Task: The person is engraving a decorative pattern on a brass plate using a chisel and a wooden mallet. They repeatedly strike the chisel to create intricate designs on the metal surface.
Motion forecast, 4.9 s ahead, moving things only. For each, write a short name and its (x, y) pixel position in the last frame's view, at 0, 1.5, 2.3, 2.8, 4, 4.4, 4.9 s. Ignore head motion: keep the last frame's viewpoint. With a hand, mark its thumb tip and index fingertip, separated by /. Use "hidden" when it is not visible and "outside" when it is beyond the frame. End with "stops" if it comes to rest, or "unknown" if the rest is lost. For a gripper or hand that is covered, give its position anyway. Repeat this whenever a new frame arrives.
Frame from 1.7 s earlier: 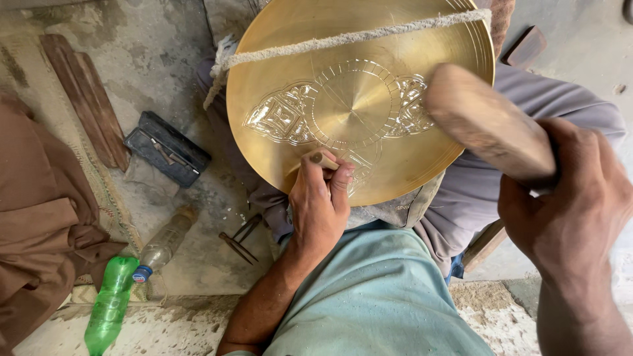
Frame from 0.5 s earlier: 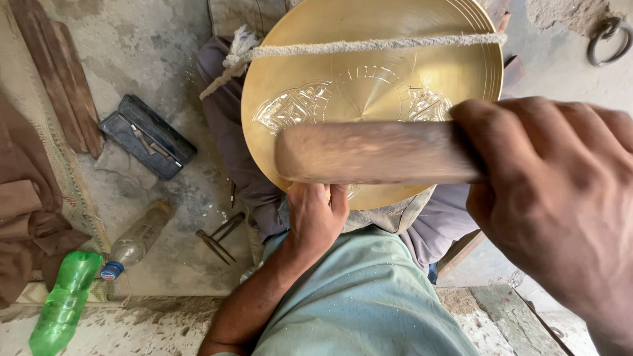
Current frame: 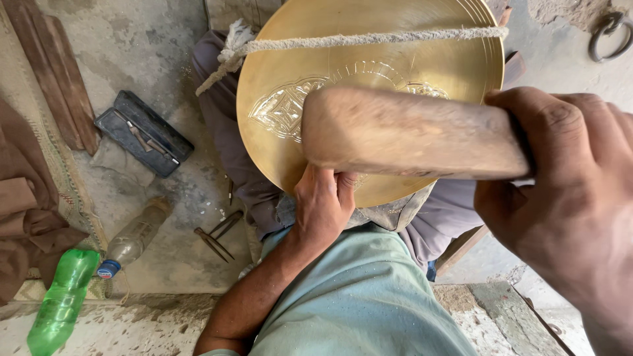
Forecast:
wooden mallet bar: (435, 136) (532, 204) (459, 189) (497, 180) (482, 212) (491, 233) (426, 235)
small engraving chisel: hidden (411, 158) (414, 172) (382, 154) (378, 149) (392, 171) (385, 189)
left hand: (360, 165)/(343, 154) (396, 160)/(423, 147) (382, 162)/(429, 159) (367, 160)/(390, 142) (365, 157)/(386, 139) (369, 161)/(400, 160) (367, 174)/(378, 173)
right hand: (504, 151)/(494, 92) (480, 233)/(515, 209) (462, 227)/(498, 201) (465, 205)/(487, 174) (440, 240)/(465, 225) (431, 243)/(463, 227) (410, 250)/(434, 238)

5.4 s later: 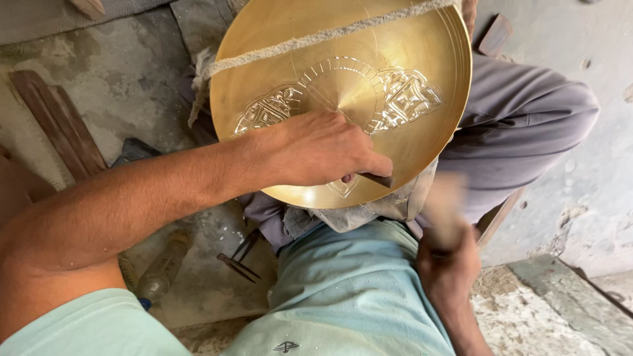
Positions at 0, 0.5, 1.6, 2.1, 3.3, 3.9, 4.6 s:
wooden mallet bar: (445, 216) (517, 173) (366, 146) (403, 111) (523, 156) (513, 171) (431, 95)
small engraving chisel: (373, 177) (378, 135) (306, 166) (313, 151) (400, 127) (408, 144) (300, 142)
left hand: (356, 163)/(380, 164) (362, 147)/(380, 120) (319, 159)/(308, 154) (332, 145)/(317, 141) (377, 138)/(402, 109) (378, 136)/(398, 129) (324, 145)/(301, 143)
right hand: (429, 233)/(450, 217) (481, 202)/(534, 170) (428, 136)/(376, 89) (491, 103)/(449, 64) (483, 185)/(518, 155) (477, 183)/(503, 159) (496, 97)/(477, 69)

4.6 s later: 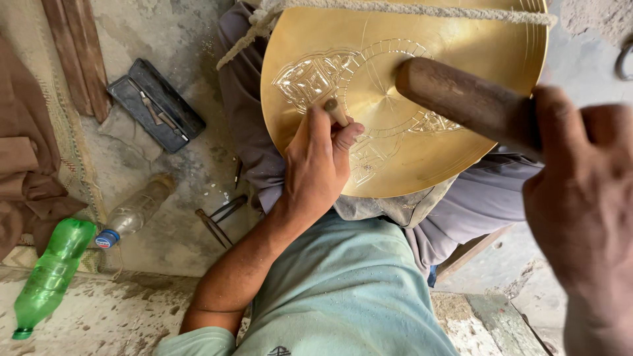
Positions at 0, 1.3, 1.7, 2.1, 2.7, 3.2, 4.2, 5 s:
wooden mallet bar: (490, 109) (514, 140) (589, 137) (521, 118) (443, 113) (483, 126) (451, 110) (467, 68)
small engraving chisel: (339, 116) (387, 108) (401, 112) (393, 114) (361, 113) (333, 111) (340, 123) (328, 128)
left hand: (363, 127)/(340, 118) (388, 128)/(392, 97) (390, 133)/(397, 103) (381, 126)/(391, 105) (360, 128)/(340, 117) (356, 121)/(337, 106) (357, 134)/(336, 121) (351, 135)/(331, 131)
right hand: (555, 131)/(551, 96) (540, 174)/(559, 144) (527, 167)/(552, 142) (521, 150)/(549, 118) (534, 144)/(508, 78) (550, 158)/(548, 103) (518, 149)/(513, 90) (509, 122)/(510, 56)

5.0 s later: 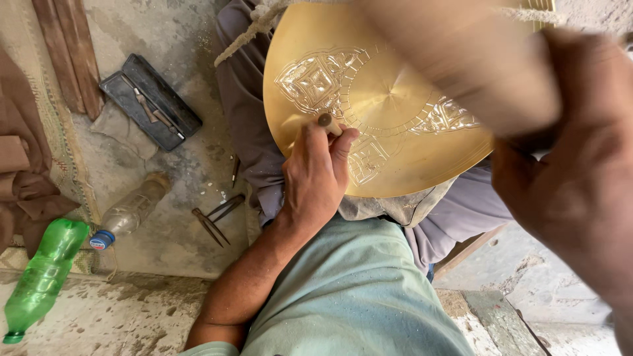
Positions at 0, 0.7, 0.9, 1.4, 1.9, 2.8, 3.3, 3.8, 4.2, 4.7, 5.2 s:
wooden mallet bar: (480, 69) (525, 163) (483, 169) (485, 127) (607, 135) (553, 256) (558, 252) (562, 233) (590, 210) outside outside
small engraving chisel: (333, 128) (411, 136) (412, 134) (389, 116) (276, 106) (304, 194) (311, 202) (335, 191) (400, 138) (391, 142) (463, 119)
round engraved brass plate: (404, 79) (404, 79) (404, 79) (404, 79) (404, 79) (420, 104) (414, 96) (431, 77) stops
left hand: (356, 134)/(336, 130) (383, 142)/(401, 125) (393, 136)/(409, 118) (384, 130)/(393, 103) (310, 117)/(293, 105) (323, 193)/(309, 191) (335, 208)/(320, 204) (358, 201)/(342, 180) (426, 143)/(407, 131) (420, 136)/(402, 122) (459, 140)/(461, 114)
right hand: (519, 123)/(524, 57) (509, 190)/(527, 163) (507, 195)/(518, 171) (530, 161)/(557, 122) (553, 176)/(593, 167) (512, 250)/(523, 250) (523, 248)/(533, 244) (526, 228)/(536, 225) (539, 217)/(563, 205) outside outside

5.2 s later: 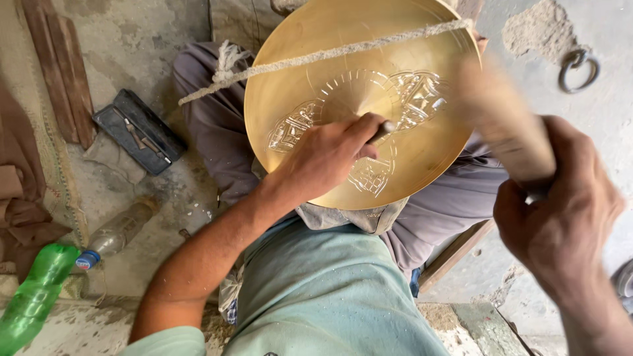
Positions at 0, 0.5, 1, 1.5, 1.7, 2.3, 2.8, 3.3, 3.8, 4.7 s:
wooden mallet bar: (509, 133) (489, 155) (427, 94) (437, 116) (420, 113) (310, 172) (341, 161) (425, 115) (408, 147) (417, 117)
small engraving chisel: (379, 133) (400, 145) (335, 134) (293, 151) (295, 152) hidden hidden (339, 132) hidden hidden
left hand: (379, 151)/(375, 129) (381, 149)/(400, 131) (349, 147)/(336, 134) (312, 148)/(300, 145) (314, 149)/(302, 149) (331, 170)/(311, 164) (331, 145)/(319, 138) (336, 139)/(335, 113) (332, 139)/(317, 123) (338, 143)/(327, 122)
right hand: (525, 167)/(520, 127) (494, 178)/(521, 157) (494, 129)/(478, 96) (477, 124)/(492, 108) (471, 127)/(465, 101) (382, 146)/(357, 106) (447, 156)/(411, 113) (494, 138)/(469, 93) (484, 162)/(460, 123) (482, 133)/(464, 96)

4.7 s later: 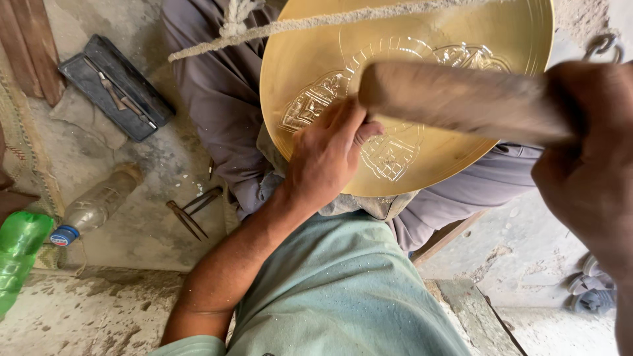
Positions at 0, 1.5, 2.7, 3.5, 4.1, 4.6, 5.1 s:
wooden mallet bar: (485, 104) (493, 179) (536, 200) (557, 171) (523, 210) (507, 247) (505, 252)
small engraving chisel: hidden (435, 150) (431, 143) (281, 93) (242, 178) (234, 239) (242, 245)
left hand: (380, 126)/(371, 100) (417, 152)/(429, 139) (413, 148)/(437, 134) (315, 110)/(299, 98) (267, 190)/(254, 175) (252, 249)/(245, 233) (260, 255)/(250, 240)
right hand: (563, 130)/(558, 86) (509, 209)/(528, 188) (492, 205)/(513, 192) (506, 183)/(534, 174) (485, 202)/(497, 206) (476, 236)/(489, 238) (473, 241)/(488, 243)

